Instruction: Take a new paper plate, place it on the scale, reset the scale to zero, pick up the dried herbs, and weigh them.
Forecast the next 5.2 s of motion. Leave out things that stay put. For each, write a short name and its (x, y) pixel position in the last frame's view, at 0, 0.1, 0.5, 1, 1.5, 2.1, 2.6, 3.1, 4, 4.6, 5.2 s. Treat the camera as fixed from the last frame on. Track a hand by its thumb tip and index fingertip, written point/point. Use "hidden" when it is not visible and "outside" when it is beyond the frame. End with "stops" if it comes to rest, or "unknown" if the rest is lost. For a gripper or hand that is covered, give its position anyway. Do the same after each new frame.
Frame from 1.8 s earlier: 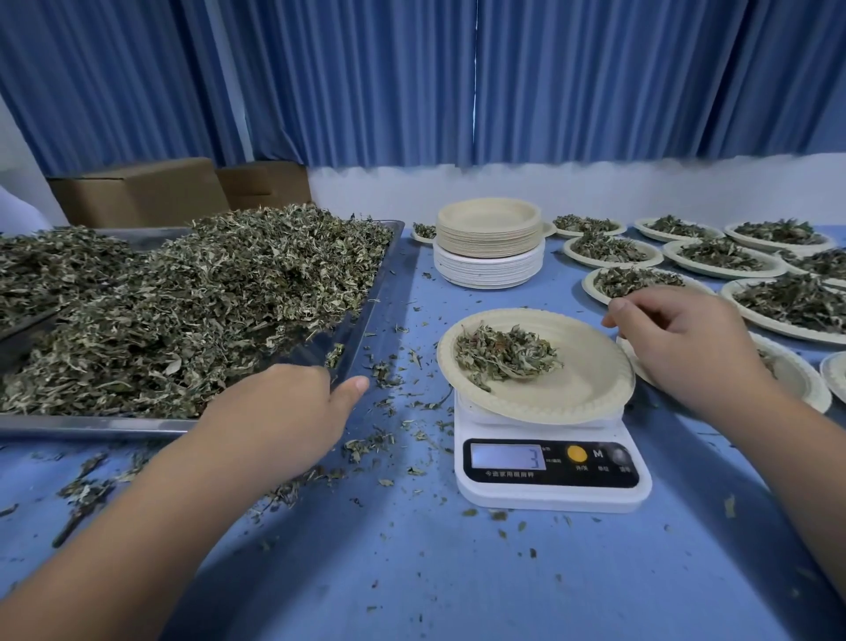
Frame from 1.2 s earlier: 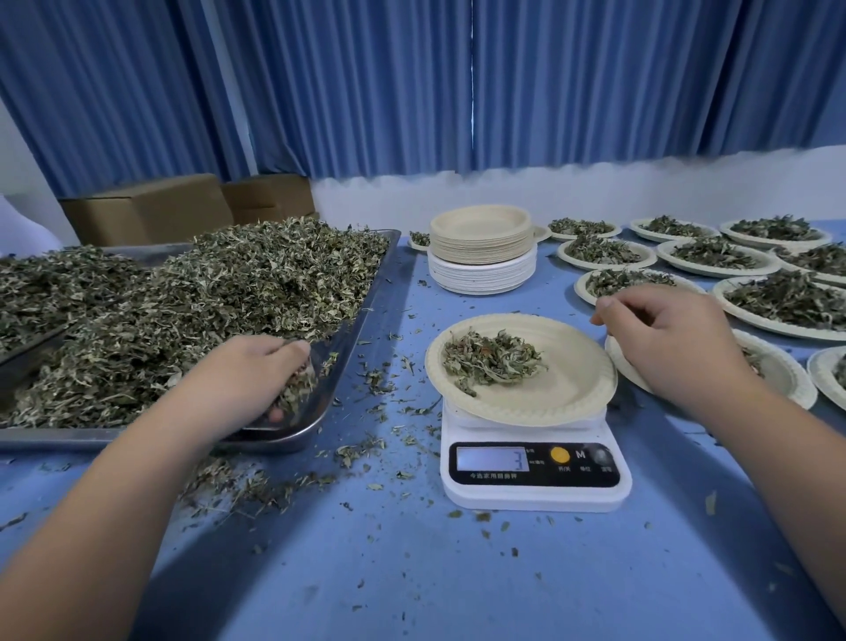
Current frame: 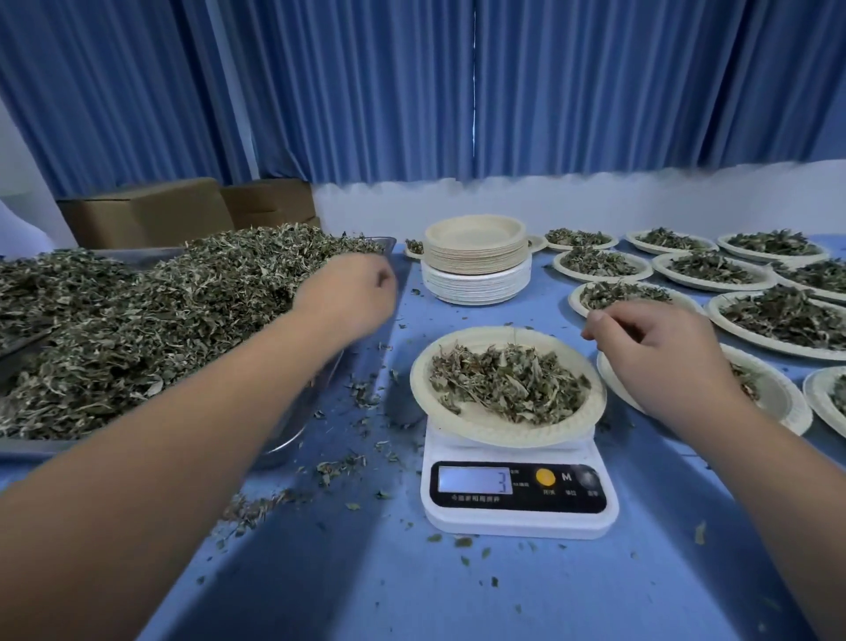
left hand: (383, 276)/(393, 287) (345, 293)/(356, 289) (334, 331)/(332, 300) (324, 339)/(331, 323) (300, 320)/(303, 324) (311, 302)/(323, 317) (496, 277)/(511, 285) (354, 276)/(374, 294) (282, 374)/(315, 379) (312, 357)/(318, 354) (430, 345)/(436, 361)
right hand: (595, 311)/(584, 339) (595, 313)/(581, 340) (588, 316)/(577, 338) (585, 318)/(574, 341) (592, 318)/(582, 345) (594, 318)/(581, 342) (593, 316)/(581, 339) (590, 315)/(585, 344) (590, 314)/(581, 342) (594, 308)/(605, 336) (583, 333)/(606, 393)

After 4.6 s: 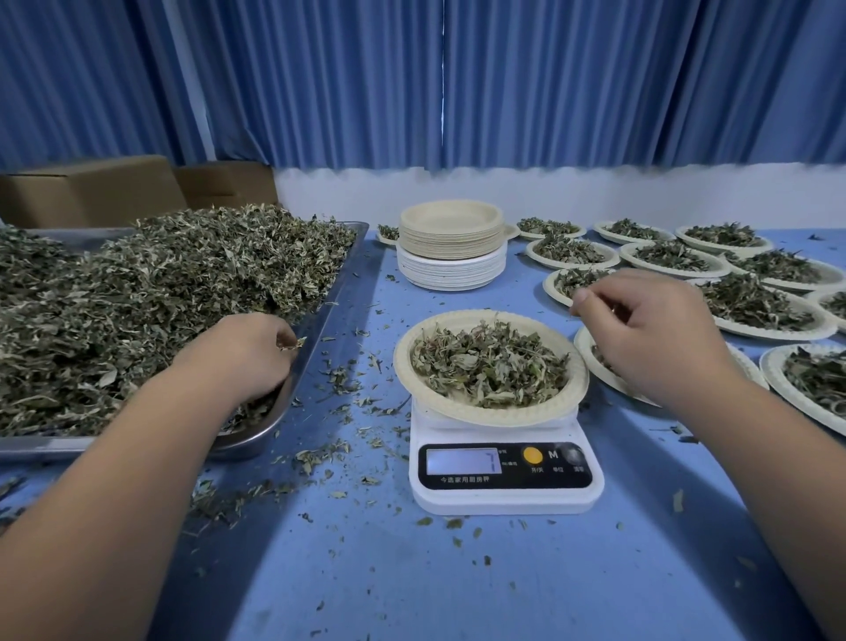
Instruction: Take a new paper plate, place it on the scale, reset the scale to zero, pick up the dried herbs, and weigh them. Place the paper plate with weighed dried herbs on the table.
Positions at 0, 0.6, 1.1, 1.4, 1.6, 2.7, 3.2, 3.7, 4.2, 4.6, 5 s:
beige paper plate: (490, 367) (493, 368) (694, 383) outside outside outside outside hidden hidden hidden hidden
beige paper plate: (451, 217) (451, 217) (451, 217) (451, 217) (451, 217) (451, 217) (451, 217) (451, 217) (436, 219) (444, 200) (439, 251)
left hand: (287, 343)/(292, 340) (415, 328)/(420, 344) (555, 360)/(589, 362) outside outside outside (498, 279)/(514, 283) (255, 313)/(271, 321) (261, 324)/(270, 339) (264, 323)/(273, 337) (268, 331)/(275, 352)
right hand: (578, 290)/(587, 318) (566, 314)/(589, 372) (834, 344)/(799, 368) outside unknown

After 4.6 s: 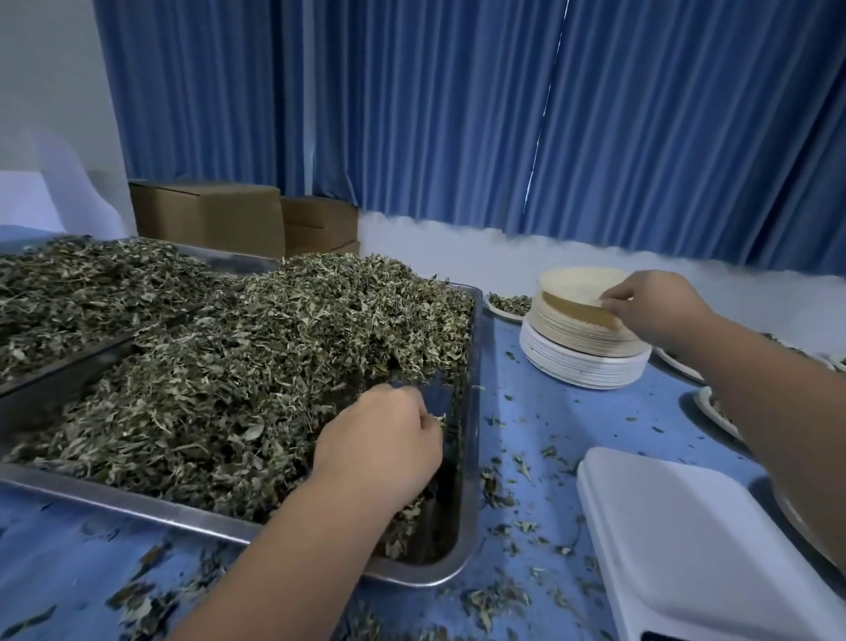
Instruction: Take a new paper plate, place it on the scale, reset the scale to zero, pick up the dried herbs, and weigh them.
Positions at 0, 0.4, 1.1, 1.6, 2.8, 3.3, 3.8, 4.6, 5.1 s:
beige paper plate: (591, 288) (622, 358) (689, 508) (707, 513) stops
handful of dried herbs: hidden hidden hidden hidden hidden (430, 495) (451, 403) (767, 542) (767, 542)
left hand: (424, 404)/(425, 419) (428, 415)/(430, 439) (391, 397)/(367, 380) (406, 446)/(364, 418) (514, 492)/(460, 467) (482, 488)/(429, 524) (499, 383)/(464, 412) (807, 454)/(758, 453) (429, 399)/(370, 399)
right hand: (611, 300)/(618, 310) (684, 411)/(661, 404) (805, 590)/(770, 586) outside/(829, 561) outside outside (845, 505)/(845, 565) outside outside

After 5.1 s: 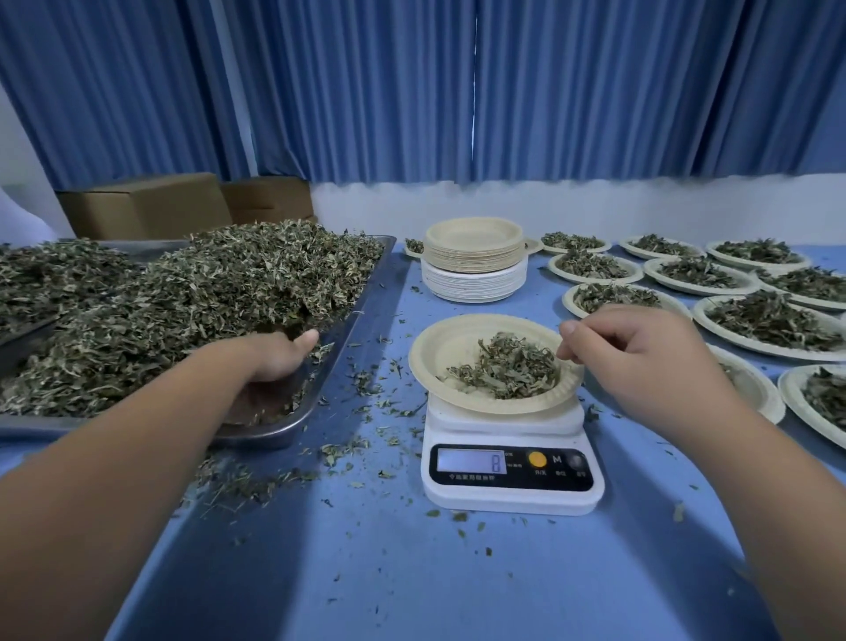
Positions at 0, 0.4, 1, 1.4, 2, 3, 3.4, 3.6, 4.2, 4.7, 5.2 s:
handful of dried herbs: hidden hidden hidden hidden hidden (285, 396) (292, 354) (358, 310) (486, 351) stops
left hand: (315, 328)/(277, 341) (358, 291)/(328, 309) (325, 365)/(311, 392) (297, 386)/(290, 385) (321, 383)/(305, 404) (320, 382)/(275, 420) (322, 343)/(282, 369) (392, 273)/(359, 306) (470, 257)/(469, 276) (323, 314)/(332, 288) (335, 319)/(337, 315)

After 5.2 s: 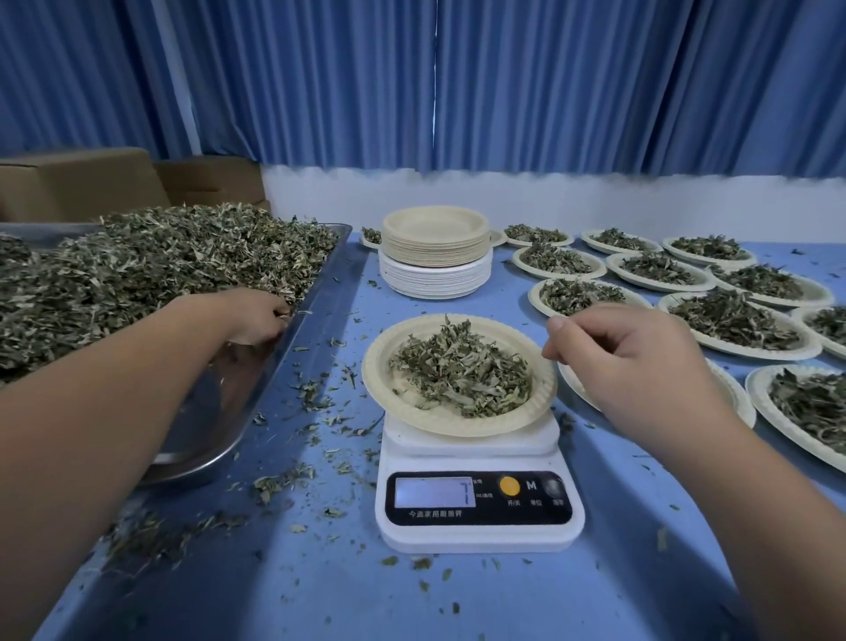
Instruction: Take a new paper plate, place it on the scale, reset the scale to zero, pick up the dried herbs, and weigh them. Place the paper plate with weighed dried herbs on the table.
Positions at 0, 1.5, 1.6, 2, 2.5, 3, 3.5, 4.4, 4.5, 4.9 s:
beige paper plate: (459, 374) (496, 363) (529, 368) outside hidden hidden hidden hidden hidden hidden
left hand: (281, 319)/(283, 314) (395, 337)/(407, 321) (421, 344)/(437, 323) (788, 481)/outside unknown
right hand: (553, 320)/(545, 361) (590, 358)/(574, 355) (632, 365)/(618, 355) outside unknown

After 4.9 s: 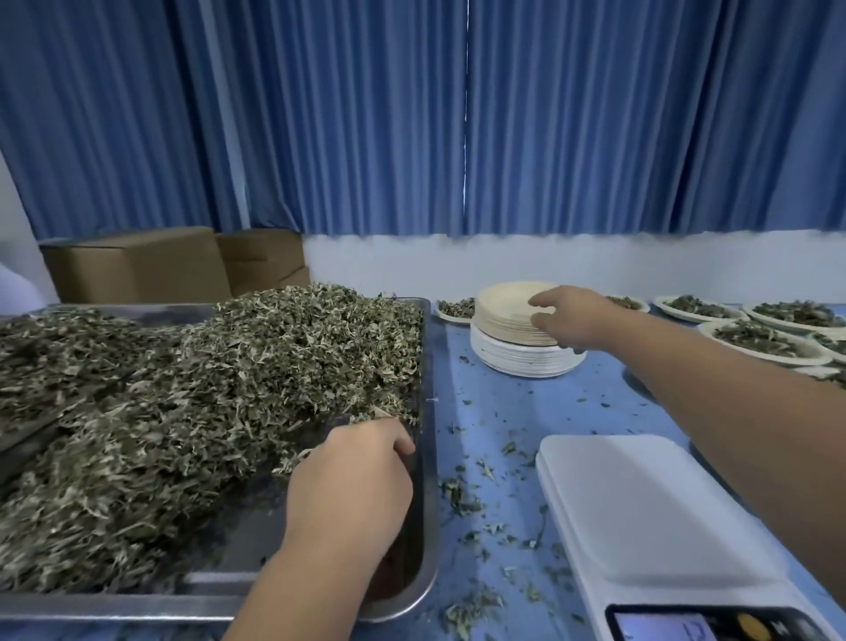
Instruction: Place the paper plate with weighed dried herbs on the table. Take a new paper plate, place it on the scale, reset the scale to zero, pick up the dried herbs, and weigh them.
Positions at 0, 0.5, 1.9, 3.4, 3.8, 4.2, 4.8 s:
beige paper plate: (521, 301) (520, 301) (660, 488) (671, 494) stops
left hand: (371, 445)/(410, 449) (382, 444)/(414, 448) (402, 457)/(425, 474) (343, 464)/(294, 398) (390, 460)/(343, 399) (398, 500)/(390, 431) (309, 455)/(343, 410)
right hand: (535, 313)/(529, 300) (546, 310)/(542, 326) (749, 529)/(725, 546) (793, 468)/(786, 503) (806, 633)/outside (801, 638)/outside (787, 557)/outside

